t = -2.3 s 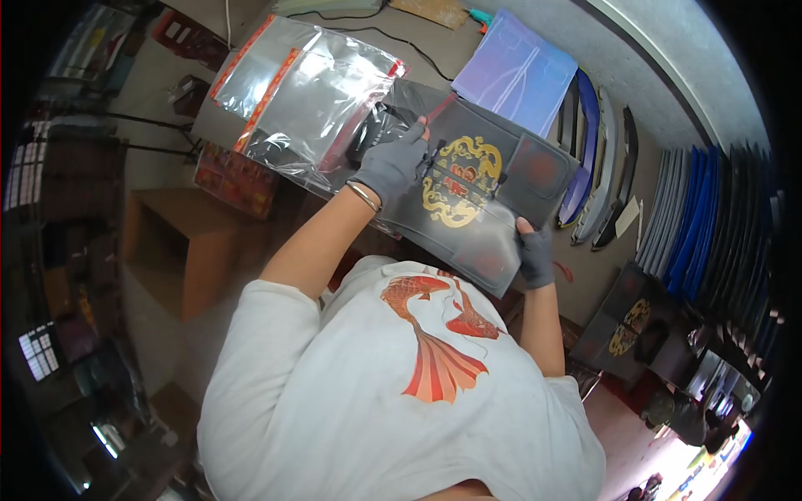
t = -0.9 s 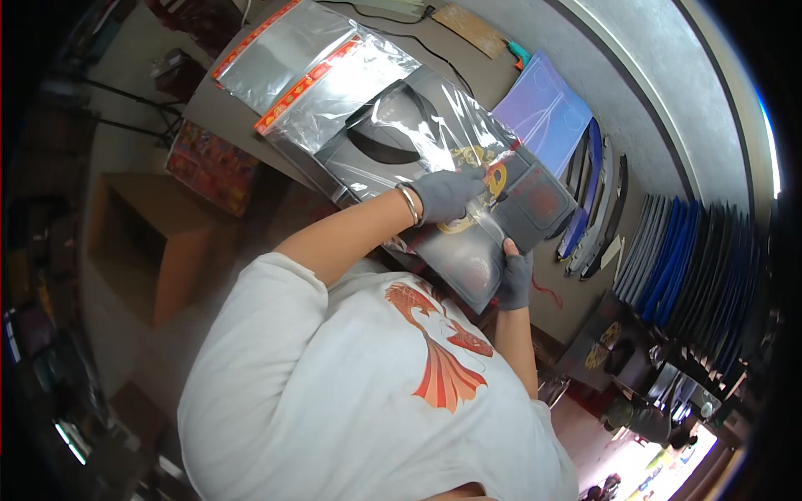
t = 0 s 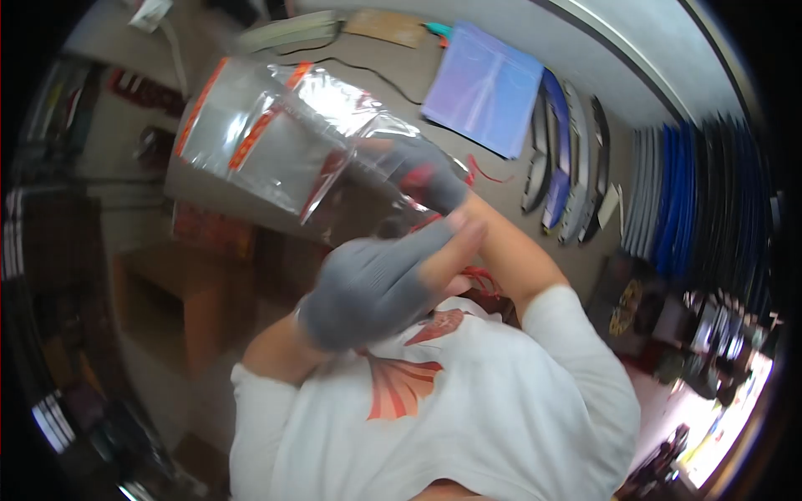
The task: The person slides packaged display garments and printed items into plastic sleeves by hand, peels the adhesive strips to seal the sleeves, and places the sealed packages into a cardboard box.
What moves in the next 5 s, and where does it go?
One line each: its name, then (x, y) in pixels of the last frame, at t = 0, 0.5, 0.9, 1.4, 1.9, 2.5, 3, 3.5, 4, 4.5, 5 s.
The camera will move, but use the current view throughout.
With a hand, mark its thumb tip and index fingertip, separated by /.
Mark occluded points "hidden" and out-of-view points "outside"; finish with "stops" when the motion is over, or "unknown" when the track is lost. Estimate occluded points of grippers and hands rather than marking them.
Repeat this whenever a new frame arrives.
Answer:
black paper vest with gold emblem: (363, 157) (344, 133) (343, 129) (322, 134) (300, 144) (313, 152) (324, 171) (315, 169) (318, 169) (307, 172) (304, 161)
clear plastic sleeve with orange header: (357, 144) (350, 134) (348, 133) (322, 134) (304, 146) (313, 152) (324, 171) (321, 171) (323, 169) (307, 172) (304, 161)
blue printed paper trousers: (482, 90) (484, 89) (512, 92) (442, 204) (358, 166) (300, 129) (304, 144) (303, 146) (301, 148) (301, 151) (291, 144)
left hand: (436, 257)/(464, 214) (373, 198)/(364, 176) (364, 185)/(360, 175) (363, 175)/(356, 168) (360, 188)/(354, 179) (356, 182)/(349, 175) (363, 214)/(358, 193) (363, 215)/(358, 193) (344, 262)/(333, 250) (315, 243)/(303, 246) (310, 238)/(294, 237)
right hand: (389, 174)/(371, 147) (502, 129)/(522, 121) (553, 132)/(554, 129) (507, 225)/(502, 224) (439, 197)/(426, 190) (339, 180)/(322, 157) (398, 203)/(389, 195) (450, 246)/(446, 242) (477, 201)/(471, 180) (403, 151)/(408, 139) (391, 190)/(382, 149)

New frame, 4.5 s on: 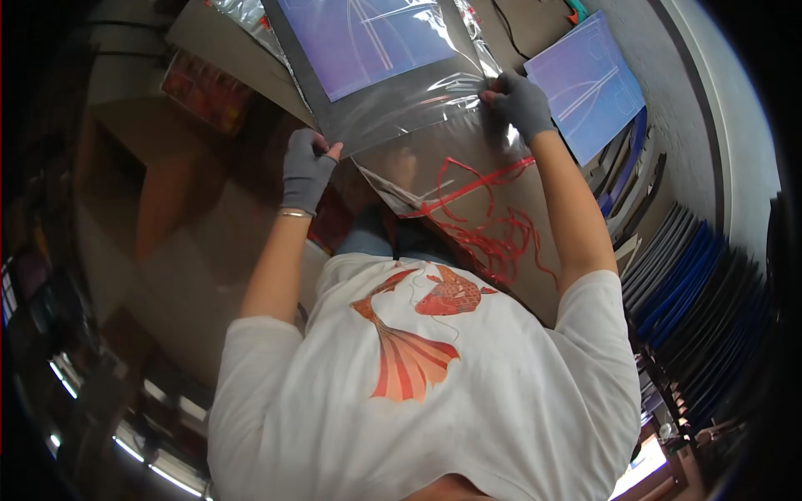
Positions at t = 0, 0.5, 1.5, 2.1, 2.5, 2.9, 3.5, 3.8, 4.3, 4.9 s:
black paper vest with gold emblem: (376, 63) (421, 33) (597, 405) (481, 455) (500, 429) (538, 406) (521, 356) (555, 441) stops
clear plastic sleeve with orange header: (376, 63) (421, 33) (603, 402) (482, 452) (500, 429) (538, 406) (521, 356) (555, 441) stops
blue printed paper trousers: (366, 35) (359, 21) hidden (484, 457) hidden hidden hidden hidden hidden hidden
black paper vest with gold emblem: (598, 341) (598, 341) (598, 341) (598, 341) (598, 341) (598, 341) (598, 341) (598, 341) (596, 335) (572, 383)
left hand: (337, 147)/(320, 146) (332, 139)/(312, 130) (483, 266)/(508, 258) (526, 319)/(538, 307) (537, 325)/(546, 302) unknown
right hand: (487, 95)/(497, 85) (456, 128)/(468, 80) (527, 435)/(531, 427) (487, 483)/(485, 484) (498, 459)/(504, 458) (608, 236)/(607, 224) (483, 321)/(483, 320) (525, 314)/(525, 317) (550, 328)/(551, 325) (520, 404)/(529, 391)

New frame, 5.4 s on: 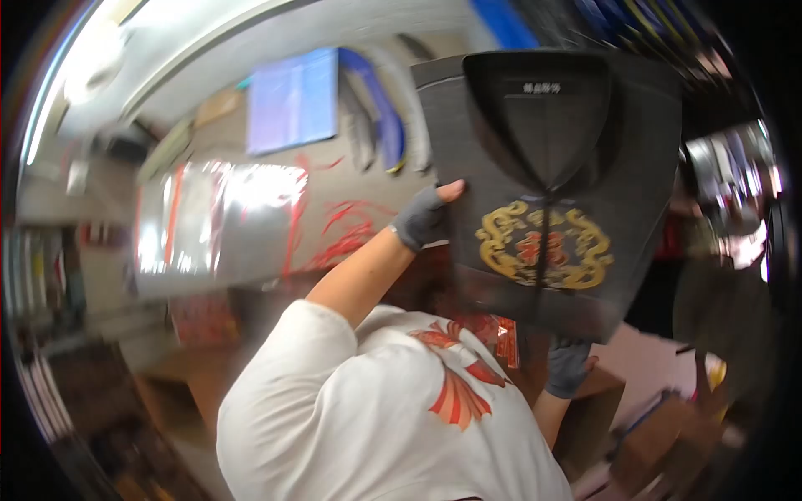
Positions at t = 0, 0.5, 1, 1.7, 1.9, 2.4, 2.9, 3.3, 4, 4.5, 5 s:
black paper vest with gold emblem: (545, 207) (512, 175) (521, 194) (470, 177) (465, 175) (471, 172) (468, 165) (462, 159) (446, 130) (410, 111) (371, 93)
bunch of red peeled strips: (345, 232) (345, 232) (359, 256) (365, 239) stops
left hand: (467, 188)/(489, 188) (344, 266)/(323, 245) (425, 270)/(404, 225) (309, 202)/(304, 183) (271, 229)/(253, 212) (271, 215)/(245, 202) (262, 234)/(235, 230) (248, 231)/(228, 229) (58, 258)/(43, 268) unknown
right hand: (592, 353)/(590, 312) (570, 265)/(569, 242) (564, 280)/(570, 260) (541, 258)/(545, 235) (535, 256)/(537, 239) (534, 251)/(538, 228) (536, 250)/(541, 225) (537, 243)/(545, 224) (446, 152)/(449, 127) unknown

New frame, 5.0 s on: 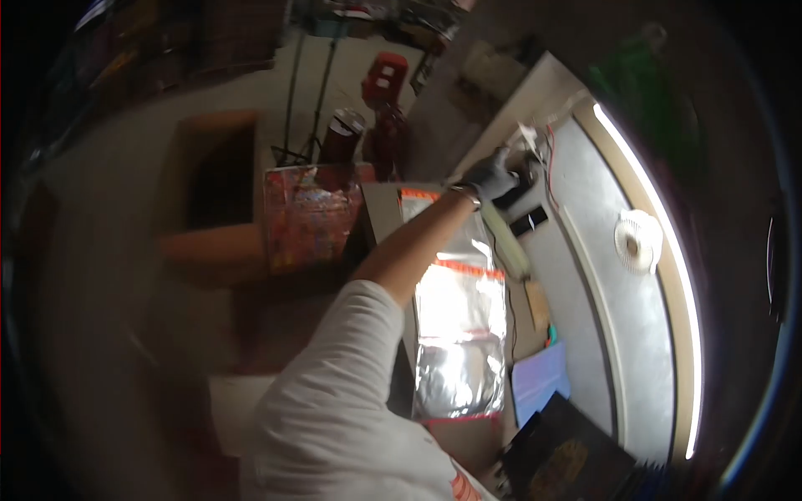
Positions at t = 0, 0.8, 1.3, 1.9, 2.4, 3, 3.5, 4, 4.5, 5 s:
black paper vest with gold emblem: (564, 461) (564, 486) (563, 478) (522, 453) (531, 473) (478, 466) (499, 444) (499, 462) (486, 451) (490, 440)
clear plastic sleeve with orange header: (460, 344) (438, 341) (453, 314) (463, 310) (459, 315) (465, 316) (470, 311) (462, 323) (469, 320) (471, 320)
left hand: (518, 179)/(505, 142) (447, 328)/(447, 298) (464, 287)/(467, 261) (462, 382)/(456, 375) (458, 374)/(457, 360) (467, 356)/(465, 354) (464, 378)/(469, 369) (449, 367)/(445, 363) (451, 376)/(450, 371) (450, 374)/(449, 369)
right hand: (578, 499)/(592, 492) outside outside (524, 495)/(523, 487) outside outside/(507, 491) (524, 482)/(520, 477) outside/(536, 490) (523, 487)/(518, 480) (509, 487)/(509, 477)

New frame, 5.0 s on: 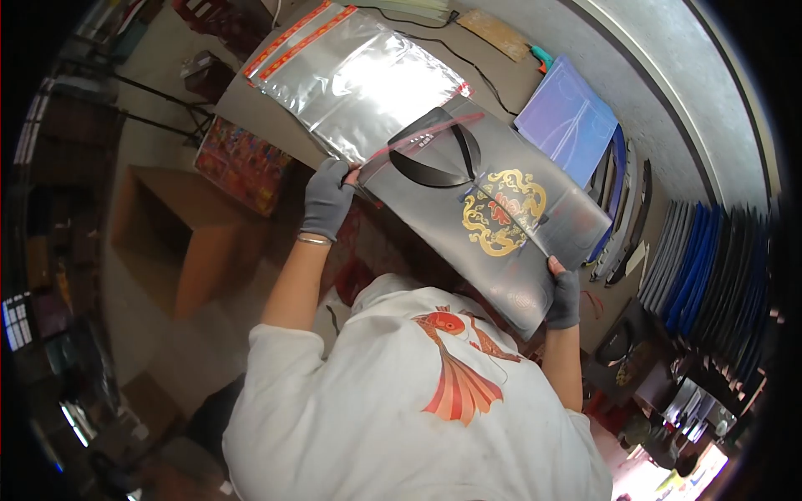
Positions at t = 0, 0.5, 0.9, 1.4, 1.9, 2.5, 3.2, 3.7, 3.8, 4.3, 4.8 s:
black paper vest with gold emblem: (491, 207) (488, 206) (483, 200) (482, 197) (482, 189) (476, 187) (217, 193) (147, 366) (153, 393) (159, 411) (130, 370)
clear plastic sleeve with orange header: (373, 98) (382, 98) (377, 103) (371, 101) (365, 128) (346, 135) (117, 211) (141, 422) (150, 432) (161, 434) (127, 387)
left hand: (356, 171)/(353, 167) (376, 180)/(375, 173) (402, 200)/(391, 193) (432, 154)/(427, 131) (431, 144)/(427, 131) (440, 163)/(440, 148) (142, 255)/(120, 226) (144, 403)/(128, 394) (163, 420)/(143, 413) (174, 435)/(160, 427) (140, 391)/(129, 380)
right hand: (551, 259)/(547, 243) (537, 262)/(538, 247) (532, 249)/(533, 235) (531, 245)/(533, 230) (534, 241)/(519, 237) (546, 245)/(525, 236) (388, 250)/(380, 216) (163, 311)/(160, 291) (150, 352)/(147, 337) (147, 396)/(149, 388) (121, 356)/(125, 352)

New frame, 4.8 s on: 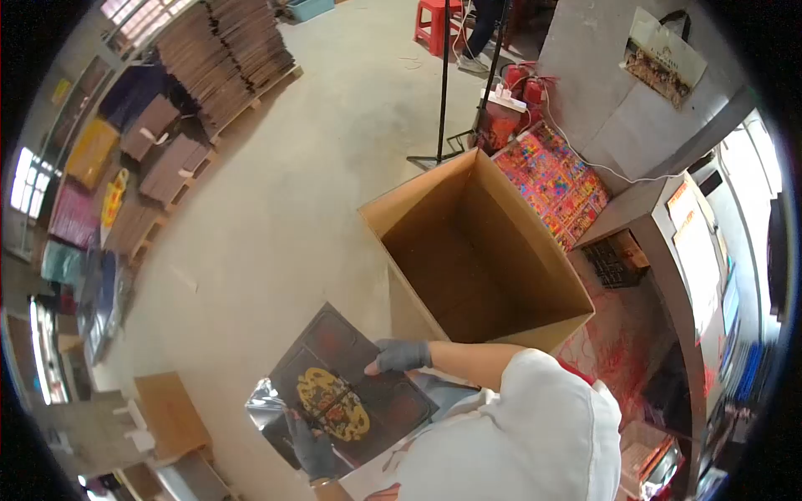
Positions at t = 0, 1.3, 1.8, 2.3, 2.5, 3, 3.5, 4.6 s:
black paper vest with gold emblem: (336, 398) (270, 93) (305, 50) (324, 52) (320, 59) (318, 99) (300, 124) (307, 416)
clear plastic sleeve with orange header: (276, 420) (242, 93) (286, 45) (321, 39) (321, 45) (302, 77) (300, 125) (307, 420)
left hand: (312, 434)/(292, 410) (251, 104)/(262, 86) (297, 56)/(310, 40) (315, 52)/(335, 43) (311, 58)/(331, 51) (261, 112)/(274, 106) (220, 162)/(221, 165) (321, 245)/(338, 257)
right hand: (366, 374)/(352, 366) (300, 89)/(304, 92) (330, 50)/(335, 53) (323, 59)/(335, 62) (315, 72)/(325, 74) (305, 149)/(321, 155) (265, 171)/(280, 179) (237, 404)/(248, 418)

